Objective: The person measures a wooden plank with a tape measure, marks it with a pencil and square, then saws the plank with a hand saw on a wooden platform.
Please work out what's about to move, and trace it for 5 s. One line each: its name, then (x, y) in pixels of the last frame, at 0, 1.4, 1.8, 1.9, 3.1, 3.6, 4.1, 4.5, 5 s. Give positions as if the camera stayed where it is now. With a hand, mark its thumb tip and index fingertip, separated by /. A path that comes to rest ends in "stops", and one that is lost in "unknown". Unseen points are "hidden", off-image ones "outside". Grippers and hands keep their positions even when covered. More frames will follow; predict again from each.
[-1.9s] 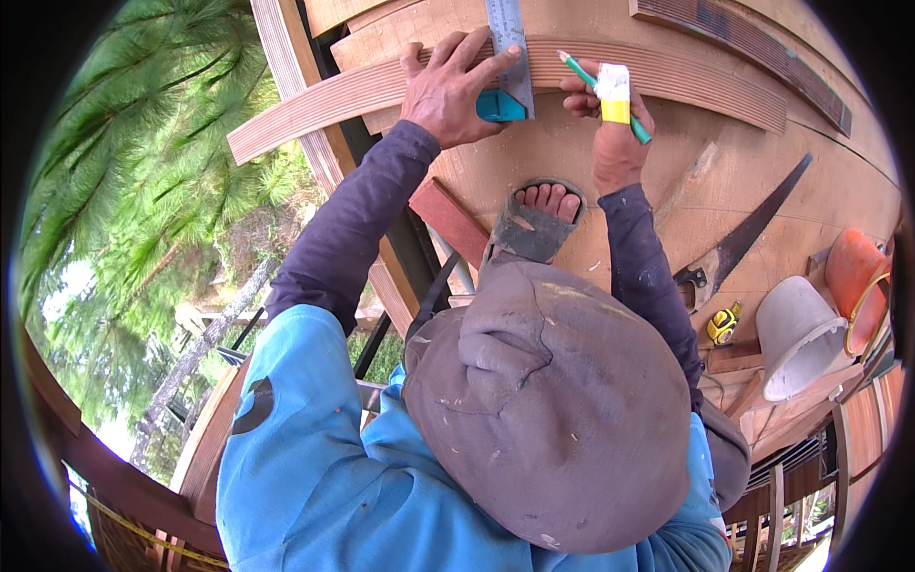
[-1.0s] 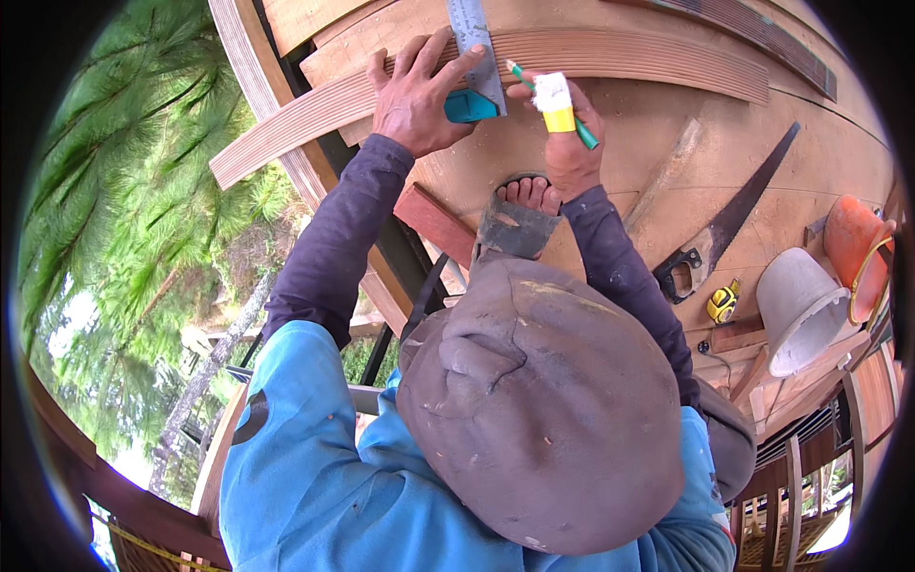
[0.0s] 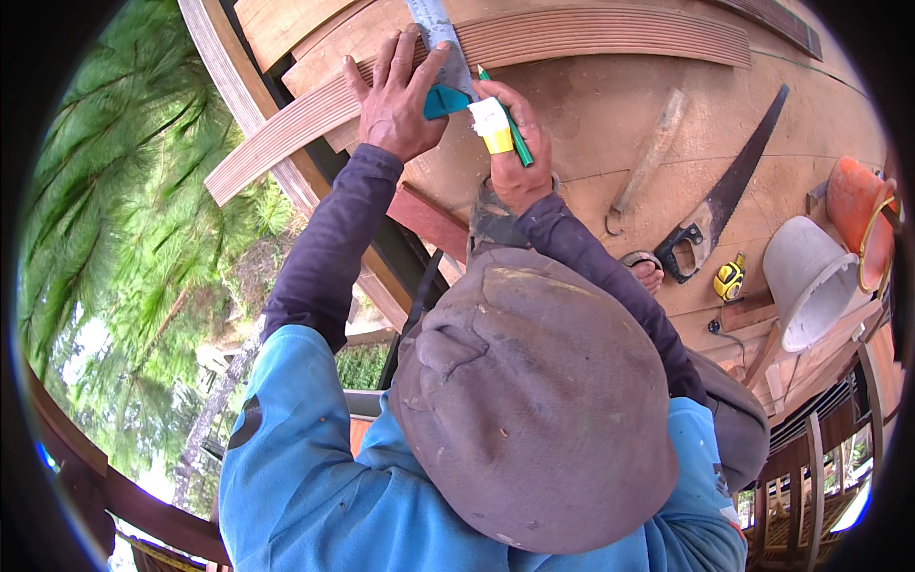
long wooden plank: (472, 43) (492, 32) (470, 40) (473, 40) (455, 58) (482, 61) (487, 61) stops
try square with teal handle: (449, 57) (439, 35) (444, 48) (447, 56) (499, 77) (460, 87) (464, 72) stops
green pencil: (506, 117) (497, 75) (510, 108) (513, 130) (551, 141) (512, 137) (505, 114) stops
left hand: (441, 107)/(452, 47) (445, 104)/(455, 46) (444, 103)/(454, 49) (445, 100)/(452, 46) (422, 105)/(379, 62) (420, 114)/(401, 66) (451, 125)/(460, 55) stops
right hand: (491, 127)/(488, 84) (480, 71)/(467, 33) (489, 108)/(475, 67) (498, 136)/(483, 102) (510, 130)/(507, 123) (475, 134)/(468, 125) (471, 112)/(464, 101) (470, 109)/(465, 97) (471, 104)/(464, 95)

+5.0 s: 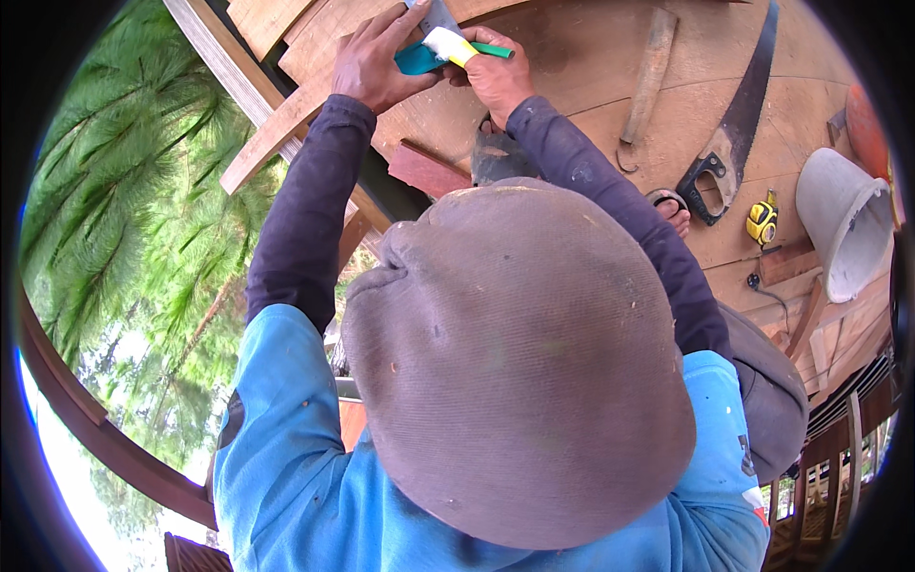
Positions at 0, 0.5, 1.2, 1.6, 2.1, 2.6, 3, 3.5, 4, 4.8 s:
long wooden plank: (457, 7) (288, 119) (293, 114) (295, 109) (303, 104) (306, 104) outside outside stops
try square with teal handle: (436, 20) (429, 32) (437, 26) (443, 25) (439, 22) (438, 24) (433, 10) outside (792, 127) (784, 113)
green pencil: (486, 49) (487, 44) (486, 43) (548, 54) (516, 21) (513, 32) (633, 22) (781, 155) (795, 155) (806, 156)
left hand: (436, 72)/(424, 4) (436, 72)/(418, 1) (439, 69)/outside (433, 70)/(420, 3) (436, 70)/(422, 6) (439, 68)/(429, 6) (433, 60)/(415, 19) (538, 7)/outside (688, 195)/(730, 151) (643, 133)/(654, 85)
right hand: (449, 48)/(441, 41) (448, 44)/(441, 39) (452, 50)/(443, 37) (542, 34)/(506, 34) (476, 18)/(480, 2) (475, 28)/(475, 9) (607, 33)/(590, 3) (780, 147)/(747, 122) (761, 145)/(747, 123) (774, 149)/(790, 143)

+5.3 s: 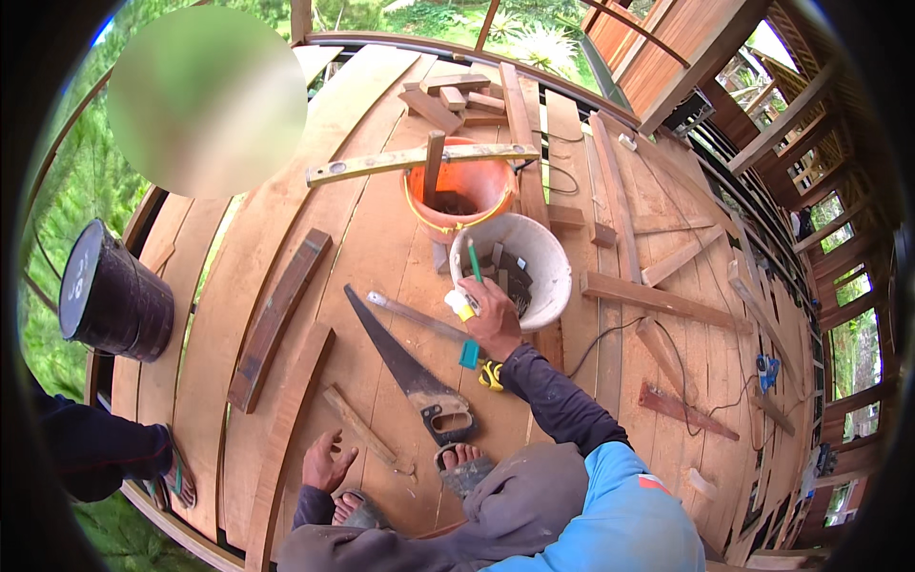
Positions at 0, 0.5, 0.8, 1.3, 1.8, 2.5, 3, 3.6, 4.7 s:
long wooden plank: (279, 436) (282, 436) (284, 444) (245, 426) (217, 419) (204, 399) (221, 395) stops
short dark grooved board: (277, 317) (277, 317) (277, 317) (277, 317) (266, 333) (223, 402) (264, 420) stops
left hand: (357, 453)/(339, 433) (279, 479)/(248, 455) (287, 491)/(264, 480) (257, 483)/(230, 472) (235, 489)/(209, 480) (217, 451)/(193, 439) (228, 427)/(209, 416) (220, 416)/(198, 407) (228, 406)/(205, 402)
right hand: (460, 302)/(463, 281) (504, 293)/(507, 281) (468, 292)/(465, 279) (348, 335)/(319, 315) (290, 318)/(268, 309) (252, 421)/(254, 387) (323, 409)/(306, 397) (438, 409)/(436, 396) (448, 434)/(433, 415)

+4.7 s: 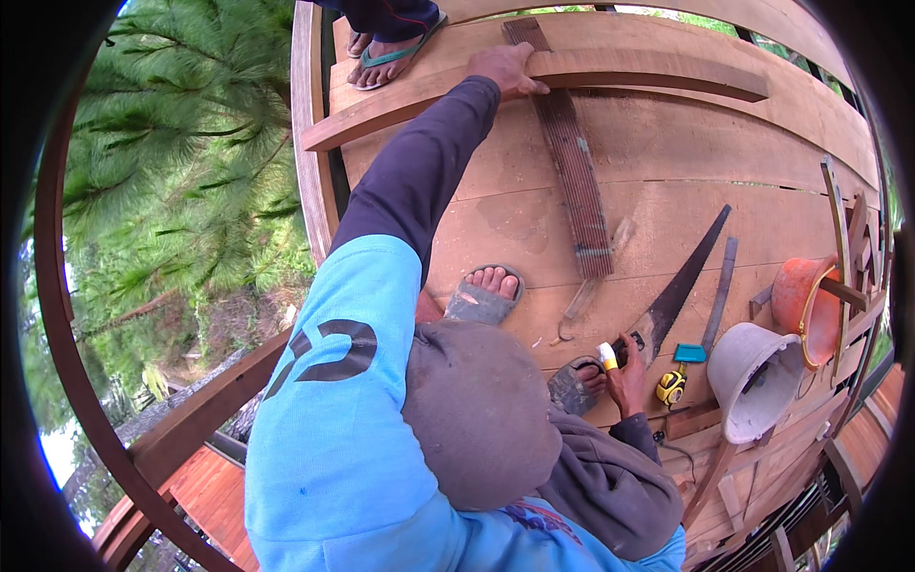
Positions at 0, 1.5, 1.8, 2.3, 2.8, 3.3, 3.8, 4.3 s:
long wooden plank: (543, 67) (528, 82) (525, 77) (527, 76) (546, 66) (532, 73) (530, 73) (515, 41)
short dark grooved board: (568, 150) (535, 138) (525, 144) (530, 166) stops
hand saw: (672, 297) (677, 294) (677, 294) (677, 294) (673, 305) (694, 320) (681, 353) (686, 227)
left hand: (546, 92)/(525, 58) (527, 103)/(504, 73) (521, 102)/(497, 76) (513, 98)/(497, 64) (522, 91)/(490, 60) (511, 98)/(497, 60) (514, 99)/(499, 70) (498, 70)/(484, 38)
right hand: (609, 358)/(624, 335) (532, 194)/(574, 158) (519, 195)/(557, 161) (635, 324)/(644, 303) (582, 368)/(603, 341) (623, 369)/(651, 364) (649, 433)/(666, 435) (679, 363)/(708, 352)

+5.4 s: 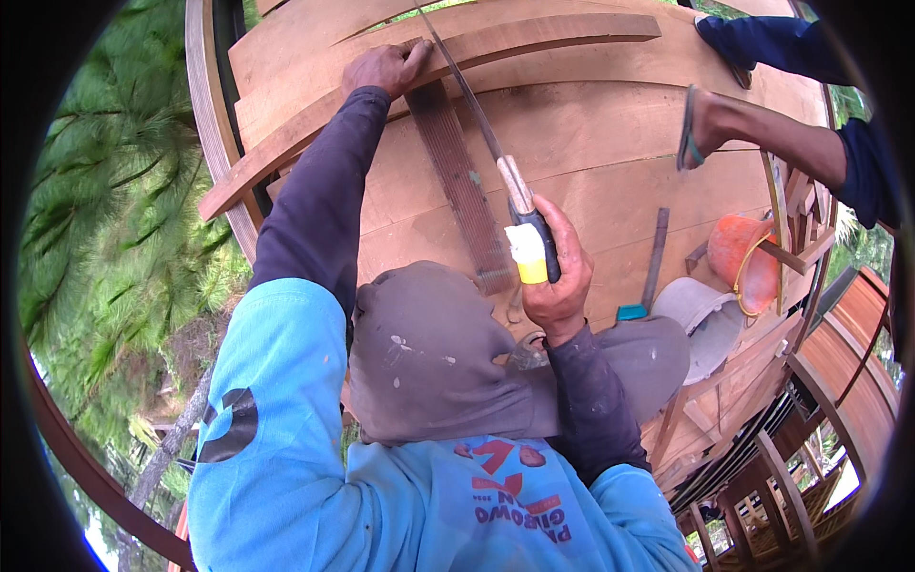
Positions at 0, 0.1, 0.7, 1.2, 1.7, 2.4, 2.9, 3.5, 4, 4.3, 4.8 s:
long wooden plank: (436, 56) (436, 57) (431, 62) (430, 69) (428, 73) (421, 74) (422, 76) (427, 69) (427, 57) stops
hand saw: (490, 136) (486, 140) (491, 151) (493, 159) (494, 162) (501, 186) (500, 189) (472, 126) (470, 127) (477, 151) (463, 108)
left hand: (428, 46)/(407, 54) (429, 47)/(408, 55) (428, 45)/(403, 60) (427, 42)/(402, 60) (426, 43)/(403, 60) (425, 45)/(407, 57) (426, 46)/(403, 59) (428, 86)/(412, 47) stops
right hand: (521, 243)/(543, 197) (518, 247)/(537, 200) (526, 249)/(546, 202) (527, 248)/(545, 202) (527, 246)/(544, 200) (543, 284)/(554, 237) (541, 289)/(553, 241) (508, 211)/(516, 161) (499, 203)/(510, 155) (519, 232)/(528, 182) (505, 176)/(511, 128)

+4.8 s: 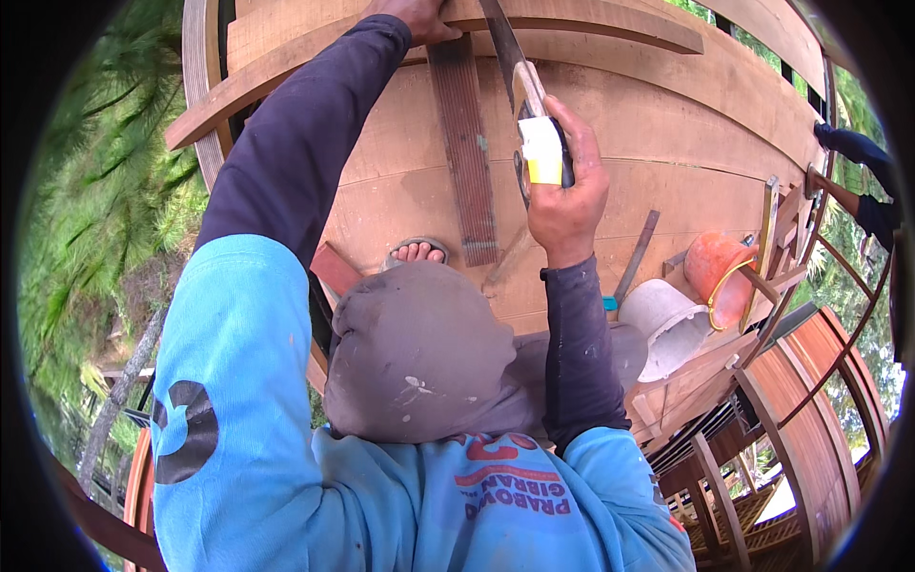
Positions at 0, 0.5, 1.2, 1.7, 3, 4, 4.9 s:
long wooden plank: (460, 13) (469, 19) (463, 20) (461, 19) (475, 25) (235, 85) (471, 25)
hand saw: (518, 69) (518, 59) (532, 173) (529, 175) (510, 43) (517, 51) (515, 85)
right hand: (535, 151)/(554, 103) (533, 135)/(546, 80) (541, 292)/(570, 249) (542, 293)/(570, 247) (518, 99)/(529, 51) (521, 108)/(535, 59) (528, 161)/(540, 109)

